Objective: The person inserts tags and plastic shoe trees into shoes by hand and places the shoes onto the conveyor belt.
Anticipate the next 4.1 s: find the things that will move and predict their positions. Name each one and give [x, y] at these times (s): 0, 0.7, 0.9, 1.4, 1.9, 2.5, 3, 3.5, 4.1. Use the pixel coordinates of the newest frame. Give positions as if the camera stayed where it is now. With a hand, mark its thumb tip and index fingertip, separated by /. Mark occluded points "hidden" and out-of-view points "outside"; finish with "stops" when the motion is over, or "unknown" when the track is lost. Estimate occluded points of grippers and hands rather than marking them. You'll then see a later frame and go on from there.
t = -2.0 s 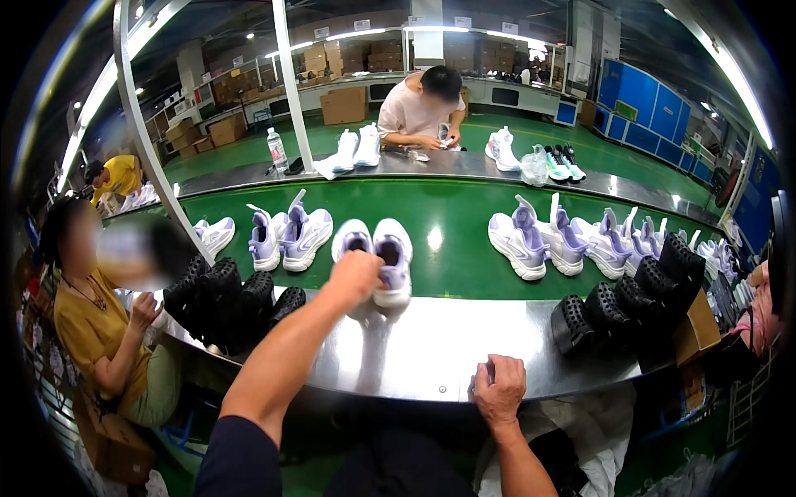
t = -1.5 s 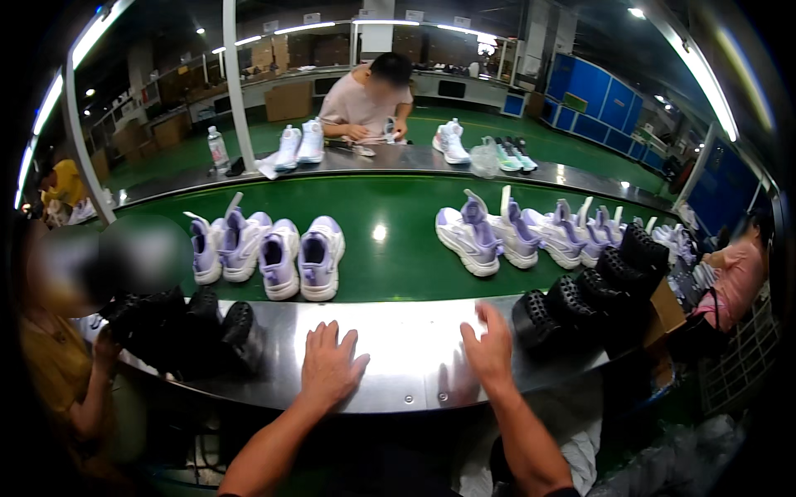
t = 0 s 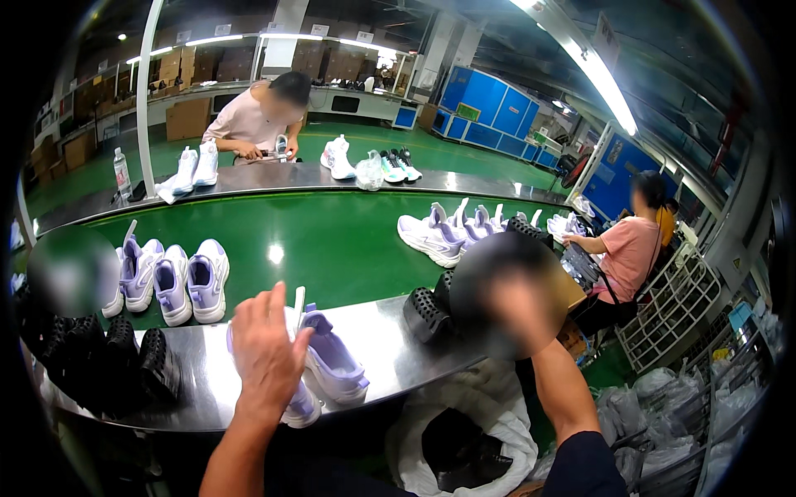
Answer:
white and lavender sneaker: [292, 391] [292, 391] [292, 391] [292, 391] [292, 391] [292, 391] [292, 391] [298, 374] [285, 372]
white and lavender sneaker: [331, 357] [364, 367] [366, 356] [353, 333] [312, 351] stops
black perforated plastic shoe tree: hidden [382, 350] [372, 344] [361, 328] [311, 355] [311, 355] [311, 355] hidden hidden
black perforated plastic shoe tree: hidden hidden hidden hidden hidden [240, 374] [272, 407] [294, 346] [279, 364]
left hand: [299, 335]/[277, 287] [362, 325]/[355, 325] [358, 325]/[348, 293] [366, 375]/[346, 346] [243, 382]/[225, 363] [260, 431]/[229, 414] [267, 361]/[262, 347] [291, 336]/[284, 338] [270, 344]/[267, 341]
right hand: [486, 287]/[510, 279] [383, 355]/[404, 351] [375, 349]/[389, 339] [375, 335]/[379, 329] [365, 350]/[380, 330] [282, 402]/[275, 382] [314, 432]/[335, 398] [305, 364]/[323, 356] [300, 359]/[309, 345]

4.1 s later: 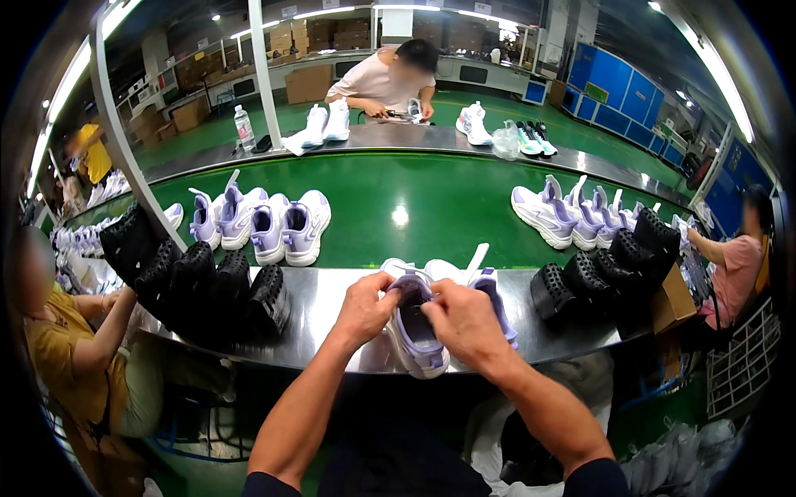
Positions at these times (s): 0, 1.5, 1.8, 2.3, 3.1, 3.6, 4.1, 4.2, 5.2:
white and lavender sneaker: [414, 321] [338, 218] [317, 225] stops
white and lavender sneaker: [485, 302] [380, 226] [358, 227] stops
white and lavender sneaker: [542, 215] [542, 215] [542, 215] [541, 220] [416, 300] stops
white and lavender sneaker: [578, 220] [578, 220] [578, 220] [579, 217] [451, 303] [453, 321] [481, 318] [487, 312] [471, 302]
black perforated plastic shoe tree: hidden hidden hidden hidden [663, 226] [660, 237] [508, 308] [511, 292] [466, 286]
left hand: [404, 292]/[401, 288] [361, 252]/[357, 236] [419, 318]/[413, 291] [443, 338]/[431, 311] [391, 315]/[370, 274] [449, 278]/[445, 260] [489, 282]/[481, 283] [500, 280]/[494, 280] [447, 348]/[423, 327]
right hand: [432, 311]/[445, 299] [462, 339]/[478, 323] [463, 297]/[479, 282] [563, 218]/[572, 218] [488, 298]/[493, 287] [636, 261]/[654, 262] [511, 313]/[536, 322] [499, 315]/[513, 313] [479, 310]/[492, 296]

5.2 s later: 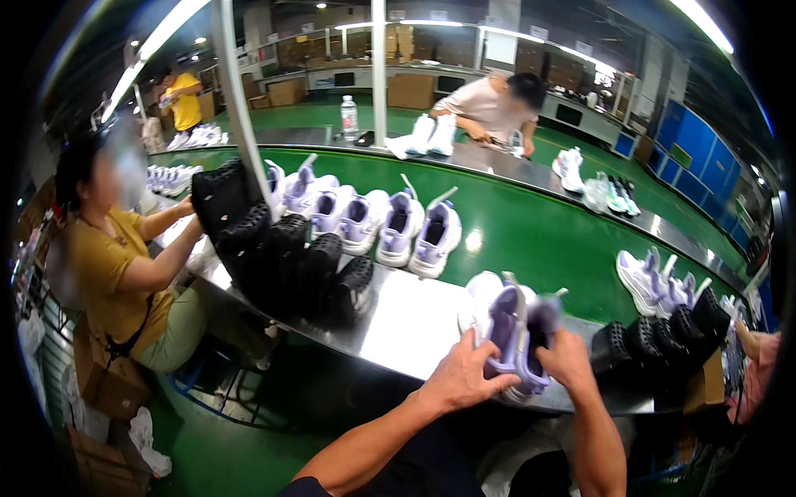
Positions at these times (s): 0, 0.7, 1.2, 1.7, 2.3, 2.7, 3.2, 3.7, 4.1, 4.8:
white and lavender sneaker: [494, 329] [491, 328] [491, 328] [488, 337] [472, 346] [479, 334] [466, 336] [457, 341] [453, 337] [447, 341]
black perforated plastic shoe tree: [221, 189] [351, 237] [474, 387] [518, 344] [485, 328] [485, 325] hidden hidden hidden hidden
left hand: [508, 380]/[490, 355] [334, 302]/[307, 275] [477, 344]/[479, 334] [495, 303]/[490, 298] [487, 308]/[481, 309] [475, 338]/[462, 295] [456, 335]/[447, 315] [452, 327]/[463, 311] [451, 321]/[465, 316] [428, 338]/[434, 325]
right hand: [542, 351]/[556, 341] [495, 372]/[499, 353] [468, 420]/[508, 398] [534, 355]/[560, 358] [480, 347]/[491, 335] [493, 336]/[517, 319] [482, 321]/[491, 293] [486, 326]/[486, 310] [497, 324]/[499, 327] [491, 334]/[491, 340]

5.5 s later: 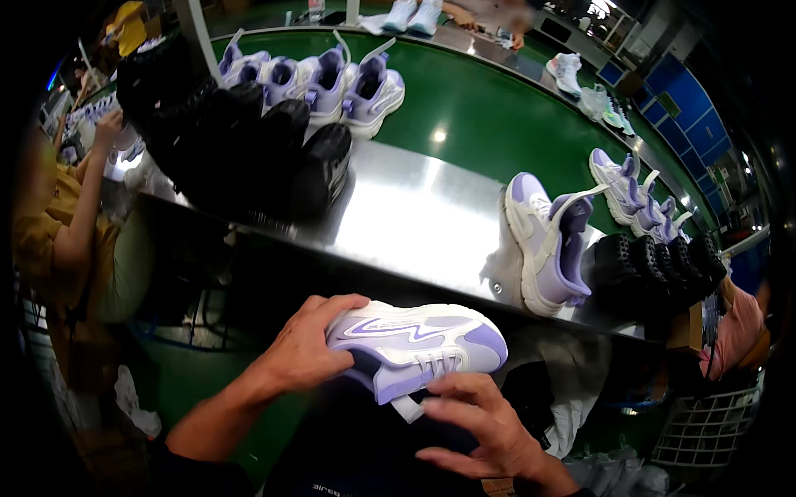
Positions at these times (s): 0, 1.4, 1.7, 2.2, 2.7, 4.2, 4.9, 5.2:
white and lavender sneaker: [417, 344] [381, 369] [406, 228] [402, 217] [412, 207] stops
white and lavender sneaker: [547, 244] [547, 244] [547, 244] [547, 244] [511, 256] [515, 252] [504, 243] [509, 237]
left hand: [342, 358]/[357, 302] [325, 372]/[335, 324] [360, 283]/[349, 268] [400, 215]/[409, 204] [509, 253]/[478, 223] [515, 251]/[522, 235] [488, 254]/[497, 248] [489, 273]/[489, 263]
right hand: [426, 449]/[422, 414] [422, 359]/[440, 347] [399, 283]/[433, 231] [431, 240]/[455, 218] [522, 266]/[549, 237] [501, 268]/[518, 264] [486, 265]/[506, 254] [481, 269]/[493, 260]

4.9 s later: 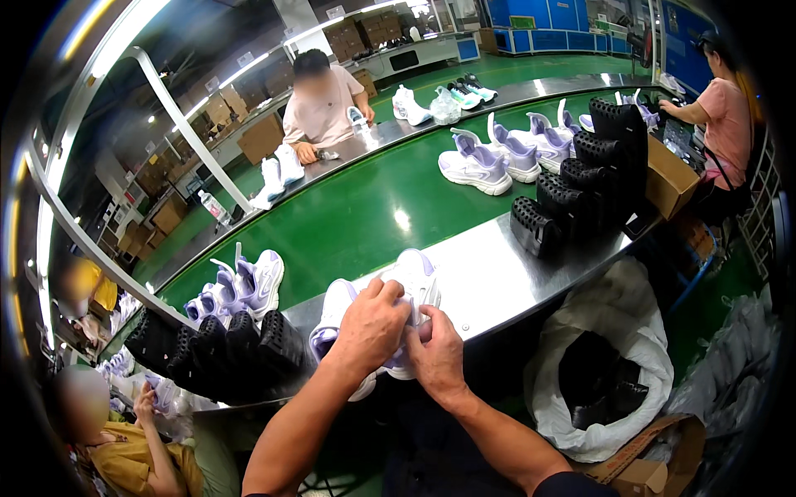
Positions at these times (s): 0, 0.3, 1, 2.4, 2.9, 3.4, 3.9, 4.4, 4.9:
white and lavender sneaker: [413, 304] [410, 299] [404, 304] [417, 301] [418, 300] [408, 301] [429, 294] [430, 290] [436, 286]
left hand: [400, 323]/[404, 315] [399, 339]/[394, 333] [404, 324]/[388, 328] [400, 315]/[388, 324] [405, 318]/[388, 327] [391, 315]/[379, 326] [399, 315]/[387, 320] [398, 312]/[388, 318] [408, 317]/[402, 319]
right hand: [410, 330]/[423, 309] [407, 335]/[418, 320] [411, 274]/[423, 280] [419, 311]/[421, 323] [417, 310]/[426, 322] [443, 287]/[449, 307] [429, 275]/[438, 293] [421, 312]/[422, 331] [424, 322]/[437, 308]

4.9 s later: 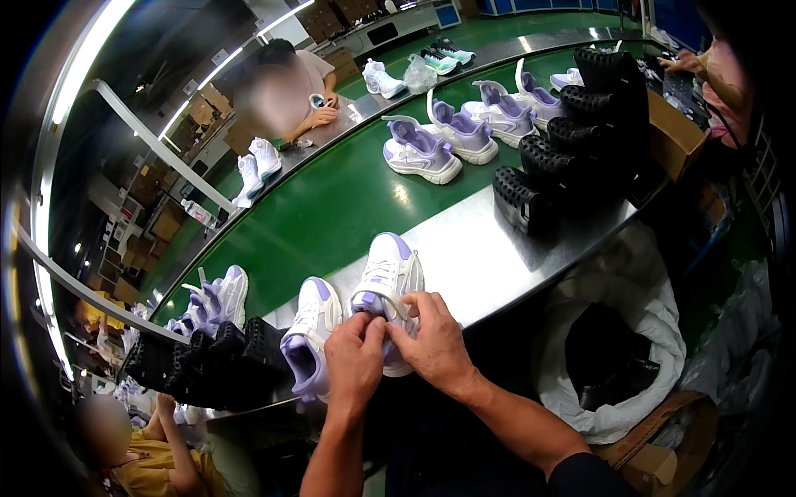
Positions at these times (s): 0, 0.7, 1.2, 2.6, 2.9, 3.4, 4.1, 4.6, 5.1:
white and lavender sneaker: [310, 335] [310, 335] [321, 324] [244, 282] stops
white and lavender sneaker: [388, 294] [346, 318] [315, 327] [256, 263] stops
white and lavender sneaker: [420, 154] [420, 154] [420, 154] [420, 154] [372, 173] [331, 260] [317, 330] stops
white and lavender sneaker: [464, 134] [464, 134] [464, 134] [464, 134] [409, 156] [393, 231] [394, 288] [397, 292] [438, 277]
black perforated plastic shoe tree: hidden hidden hidden hidden hidden [569, 60] [604, 80] [424, 290] [433, 267]
left hand: [375, 321]/[371, 321] [369, 318]/[363, 311] [352, 361]/[338, 351] [334, 373]/[334, 371] [343, 375]/[342, 372] [336, 359]/[325, 350] [363, 273]/[329, 243] [385, 264]/[382, 268] [408, 248]/[409, 246]
right hand: [393, 324]/[408, 307] [393, 317]/[402, 298] [370, 299]/[373, 283] [323, 184]/[340, 162] [413, 167]/[437, 151] [402, 221]/[412, 209] [585, 149]/[608, 138] [446, 273]/[483, 276] [440, 260]/[475, 254]

